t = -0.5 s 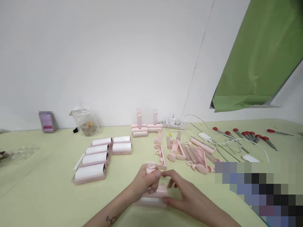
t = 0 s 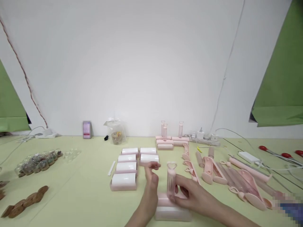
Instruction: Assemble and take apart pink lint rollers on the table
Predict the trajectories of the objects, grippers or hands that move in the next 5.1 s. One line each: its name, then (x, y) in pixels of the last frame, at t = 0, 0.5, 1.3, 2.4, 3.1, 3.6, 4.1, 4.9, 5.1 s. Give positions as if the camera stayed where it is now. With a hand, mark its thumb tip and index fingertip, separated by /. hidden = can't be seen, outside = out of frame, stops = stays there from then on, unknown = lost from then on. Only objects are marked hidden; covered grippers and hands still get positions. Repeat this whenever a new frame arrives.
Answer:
assembled pink lint roller: (172, 199) (145, 134) (150, 136) stops
white adhesive paper roll: (124, 180) (124, 180) (130, 183) (181, 184) (198, 198) (189, 200) (185, 197) (187, 207) (187, 203)
translucent pink roller cover: (124, 186) (124, 186) (132, 190) (178, 185) (168, 175) stops
left hand: (152, 175)/(155, 167) (139, 176)/(140, 173) (129, 195)/(126, 179) (172, 161)/(171, 175) (167, 183)/(166, 171) (168, 179)/(169, 170) (171, 189)/(172, 173) (188, 222)/(198, 203) outside/(192, 202)
right hand: (174, 194)/(175, 192) (145, 132)/(146, 131) (174, 192)/(168, 190) (185, 174)/(180, 178) (199, 188)/(182, 193) (185, 187)/(174, 191) (184, 180)/(172, 188) (196, 190)/(172, 178) (196, 215)/(174, 174)

